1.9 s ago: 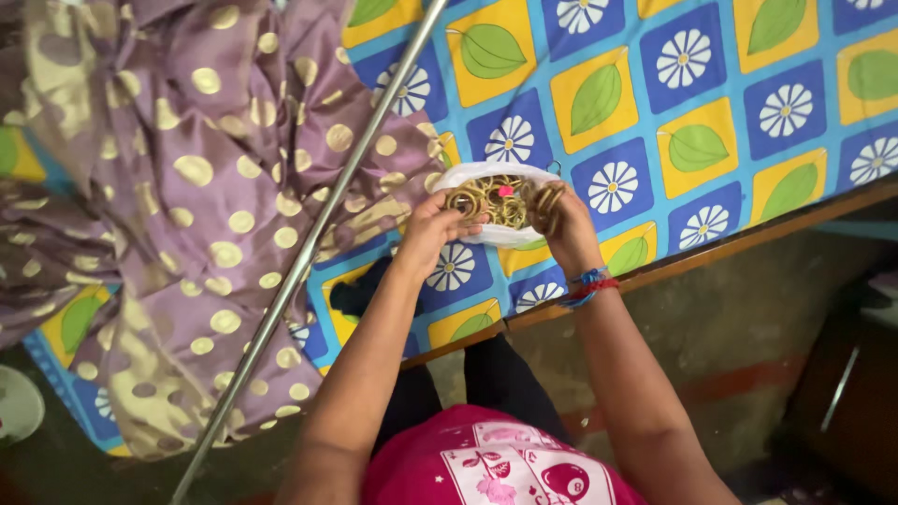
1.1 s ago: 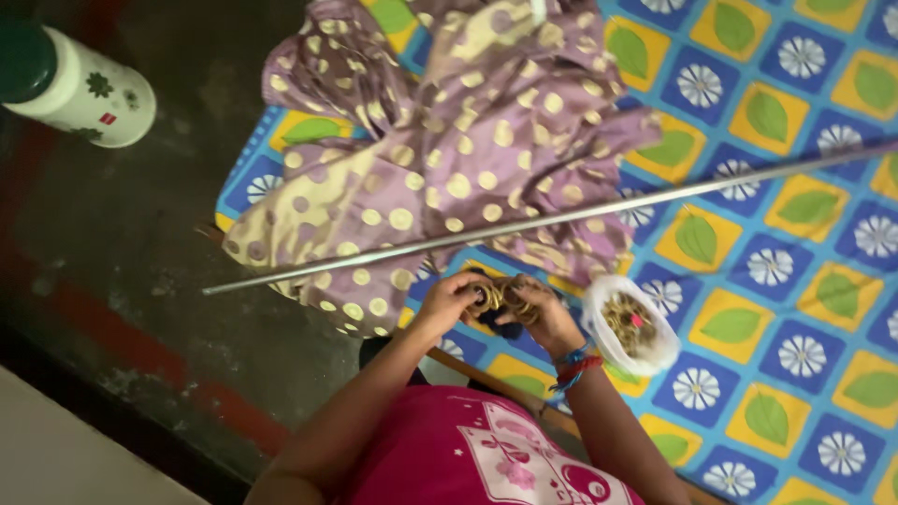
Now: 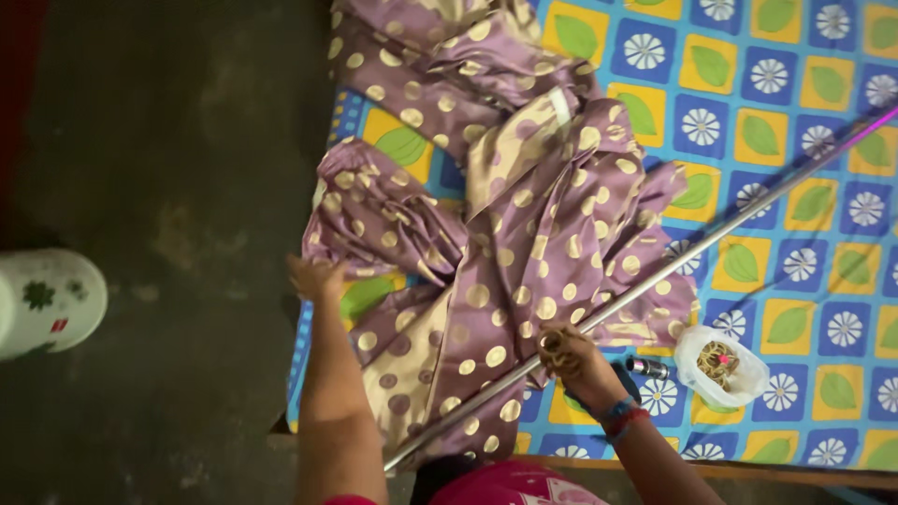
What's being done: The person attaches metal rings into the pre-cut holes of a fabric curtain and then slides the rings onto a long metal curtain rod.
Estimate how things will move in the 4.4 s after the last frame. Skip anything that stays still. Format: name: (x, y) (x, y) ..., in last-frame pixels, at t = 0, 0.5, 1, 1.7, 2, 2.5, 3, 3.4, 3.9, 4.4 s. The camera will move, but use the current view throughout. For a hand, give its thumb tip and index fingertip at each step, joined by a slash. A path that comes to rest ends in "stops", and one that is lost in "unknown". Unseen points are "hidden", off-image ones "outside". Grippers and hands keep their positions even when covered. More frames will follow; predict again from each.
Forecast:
purple and gold polka-dot curtain: (498, 224) (524, 229) (535, 271) (530, 286) (538, 284) (544, 255) (536, 247) stops
bunch of brass curtain rings: (558, 351) (631, 363) (621, 424) (612, 438) (615, 432) (593, 376) (583, 342) (595, 342) (606, 345) (608, 360)
brass curtain ring: hidden hidden hidden hidden (601, 414) (602, 331) (613, 299) (635, 295) (643, 303) (629, 280)
left hand: (306, 257)/(296, 240) (558, 345)/(567, 339) (517, 440)/(531, 433) (565, 430)/(564, 403) (572, 403)/(572, 399) (574, 319)/(580, 310) (584, 294)/(594, 291) (603, 288)/(614, 287) (612, 296)/(625, 294) (602, 272)/(605, 266)
right hand: (560, 341)/(544, 331) (642, 358)/(630, 339) (627, 414)/(616, 405) (613, 430)/(610, 415) (623, 421)/(617, 410) (593, 369)/(591, 359) (584, 335)/(575, 318) (594, 337)/(587, 319) (604, 338)/(599, 318) (607, 355)/(599, 335)

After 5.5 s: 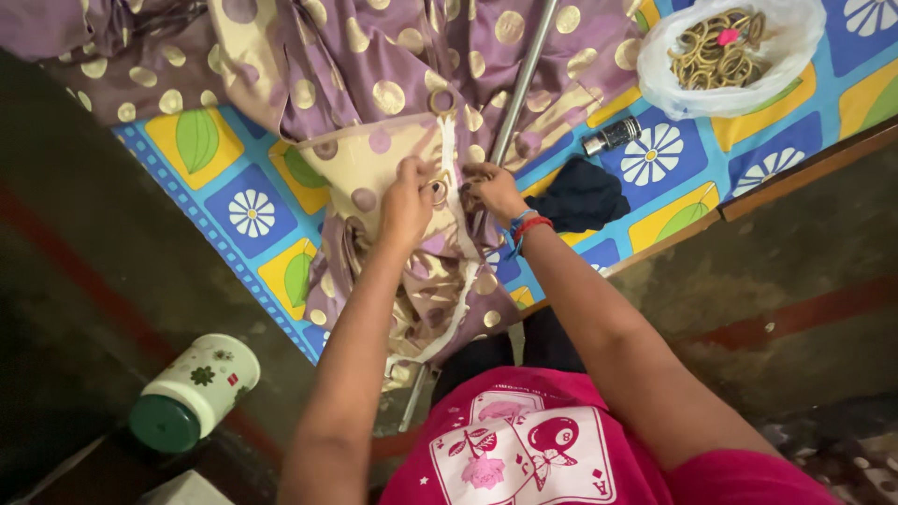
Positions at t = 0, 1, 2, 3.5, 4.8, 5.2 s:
purple and gold polka-dot curtain: (393, 119) (389, 116) (397, 119) (416, 177) (427, 170) (432, 168)
bunch of brass curtain rings: (473, 195) (474, 199) (485, 189) (505, 286) stops
brass curtain ring: (436, 189) (437, 191) (466, 191) (479, 191) stops
brass curtain ring: hidden hidden hidden (464, 271) (488, 246) (491, 248)
left hand: (429, 183)/(421, 158) (429, 186)/(423, 187) (452, 193)/(449, 194) (461, 278)/(460, 265) (486, 234)/(498, 224) (488, 235)/(500, 223)
right hand: (467, 186)/(461, 169) (462, 187)/(457, 176) (467, 189)/(467, 179) (496, 262)/(493, 258) (494, 261)/(488, 252) (498, 260)/(492, 242)

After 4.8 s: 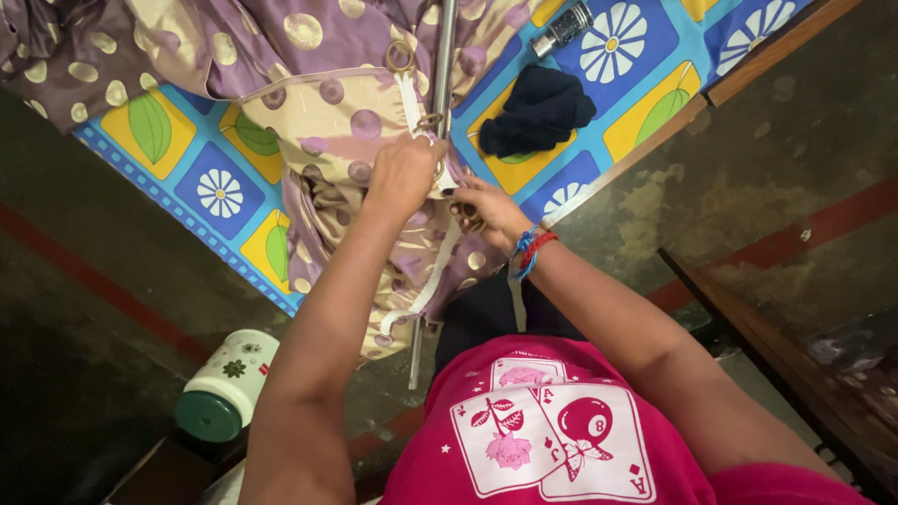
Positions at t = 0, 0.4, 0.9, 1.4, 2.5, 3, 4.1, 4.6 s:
purple and gold polka-dot curtain: (344, 91) (348, 89) (354, 85) (349, 79) (299, 83) (270, 128) (250, 57) (270, 67)
bunch of brass curtain rings: (467, 215) (469, 214) (473, 206) (478, 203) (434, 114) (405, 199) (329, 107) (330, 108)
brass curtain ring: (400, 56) (400, 56) (400, 56) (400, 56) (136, 41) (159, 51) stops
brass curtain ring: (431, 122) (431, 122) (431, 122) hidden (168, 40) (203, 61) stops
brass curtain ring: (436, 171) (438, 172) (447, 160) (468, 138) hidden hidden (206, 79) (244, 100)
left hand: (431, 158)/(443, 145) (433, 158)/(444, 143) (440, 149)/(455, 127) (468, 140)/(465, 86) (168, 89)/(110, 64) (372, 208)/(354, 184) (218, 100)/(219, 83) (258, 122)/(250, 114)
right hand: (454, 191)/(449, 183) (457, 188)/(452, 173) (458, 183)/(453, 182) (465, 187)/(458, 179) (414, 84)/(409, 71) (395, 167)/(373, 167) (300, 90)/(303, 92) (315, 108)/(321, 94)

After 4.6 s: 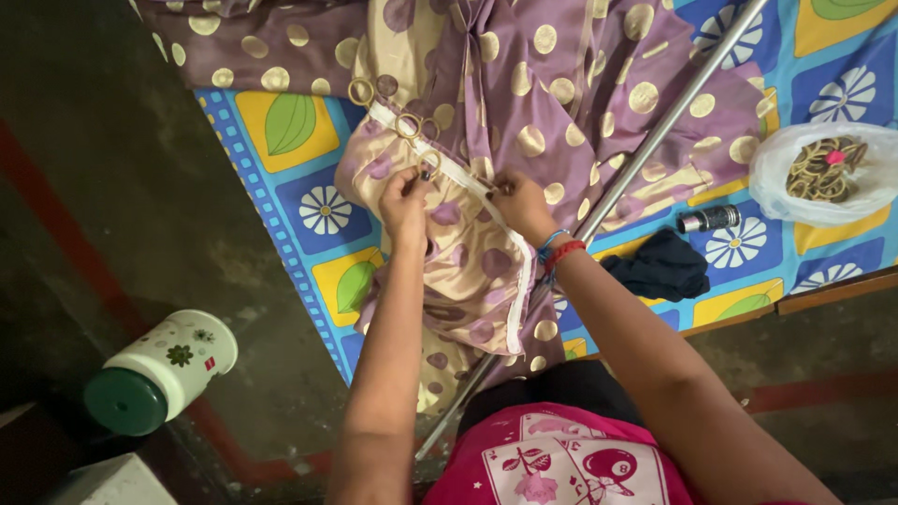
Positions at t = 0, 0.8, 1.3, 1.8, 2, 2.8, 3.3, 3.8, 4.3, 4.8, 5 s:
purple and gold polka-dot curtain: (470, 147) (472, 146) (478, 141) (477, 148) (479, 155) (483, 172) (485, 167) (484, 167) (487, 174) (496, 183) (489, 181)
bunch of brass curtain rings: (510, 206) (517, 210) (530, 221) (543, 233) (554, 250) (555, 272) (548, 263) (541, 253) (561, 233) (560, 267) (562, 271)
brass curtain ring: (429, 163) (463, 163) (468, 155) (490, 139) (479, 155) stops
brass curtain ring: hidden hidden hidden hidden hidden (518, 257) (495, 208) (507, 204) (526, 187) (538, 198) (538, 198)
left hand: (427, 183)/(421, 173) (456, 179)/(452, 169) (461, 170)/(461, 158) (479, 154)/(477, 127) (478, 194)/(479, 172) (509, 263)/(507, 253) (492, 210)/(493, 189) (500, 195)/(496, 190) (519, 198)/(512, 166) (532, 256)/(532, 246) (519, 252)/(519, 247)
right hand: (489, 196)/(496, 184) (490, 179)/(490, 182) (496, 181)/(484, 172) (524, 237)/(516, 230) (547, 239)/(532, 227) (556, 254)/(543, 247) (512, 229)/(517, 227) (518, 226)/(510, 218) (565, 219)/(547, 214) (572, 243)/(548, 247) (530, 264)/(535, 249)

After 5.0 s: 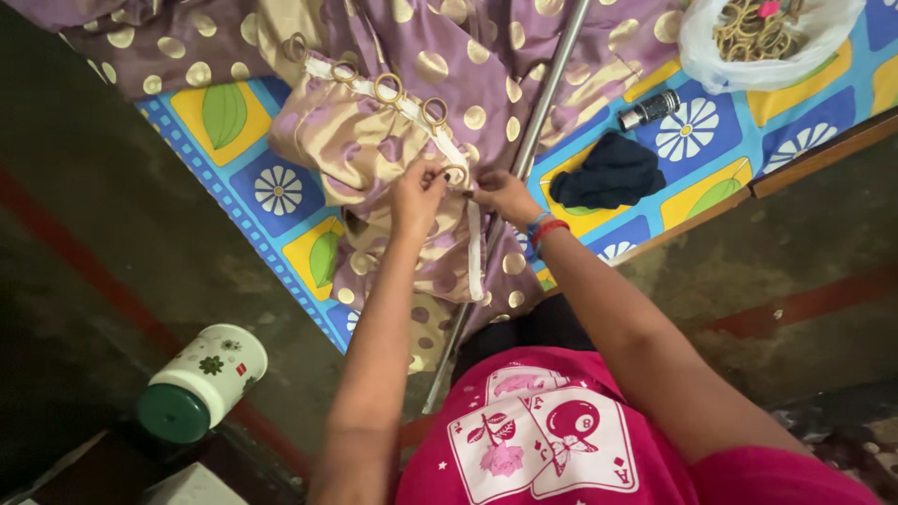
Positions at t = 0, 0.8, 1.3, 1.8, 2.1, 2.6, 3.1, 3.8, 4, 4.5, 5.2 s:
bunch of brass curtain rings: (498, 189) (506, 203) (512, 212) (512, 210) (512, 208) (513, 206) hidden hidden hidden hidden hidden
brass curtain ring: (455, 177) (459, 175) (474, 180) (466, 175) (463, 170) (475, 172) (478, 139) stops
brass curtain ring: hidden hidden hidden hidden hidden hidden hidden (489, 222) (476, 209) (484, 198) (484, 200)
left hand: (444, 175)/(443, 171) (456, 169)/(467, 150) (474, 177)/(480, 169) (466, 163)/(476, 157) (457, 159)/(470, 154) (471, 161)/(484, 154) (478, 132)/(483, 121) (489, 228)/(494, 216) (474, 215)/(486, 199) (479, 203)/(492, 189) (485, 197)/(499, 192)
right hand: (474, 193)/(480, 179) (490, 208)/(480, 185) (492, 187)/(485, 186) (484, 193)/(475, 186) (483, 188)/(473, 173) (492, 185)/(481, 176) (485, 212)/(490, 217) (529, 201)/(499, 211) (504, 227)/(496, 224) (505, 217)/(496, 215) (517, 208)/(503, 207)

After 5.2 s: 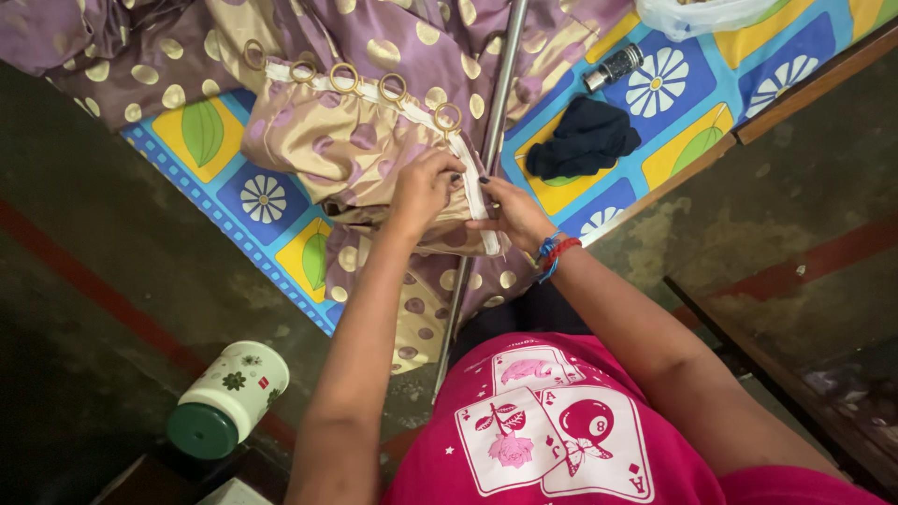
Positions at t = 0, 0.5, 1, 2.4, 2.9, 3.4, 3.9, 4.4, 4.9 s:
purple and gold polka-dot curtain: (362, 104) (363, 104) (358, 104) (356, 99) (353, 28) (402, 1) (388, 20) (382, 91) (382, 104)
brass curtain ring: (455, 180) (461, 172) (472, 171) (478, 122) (485, 114) (493, 105) stops
brass curtain ring: hidden hidden hidden hidden hidden hidden (664, 13) (504, 173) (506, 184)
left hand: (448, 173)/(460, 166) (455, 169)/(472, 163) (465, 168)/(482, 157) (476, 118)/(481, 106) (589, 43)/(584, 39) outside (657, 26)/(660, 19) (501, 173)/(508, 152) (507, 184)/(512, 166)
right hand: (486, 182)/(473, 184) (484, 182)/(470, 185) (486, 180)/(472, 184) (512, 166)/(484, 171) (513, 194)/(507, 187) (514, 209)/(501, 196) (508, 178)/(498, 169) (522, 191)/(507, 175) (520, 203)/(503, 183)

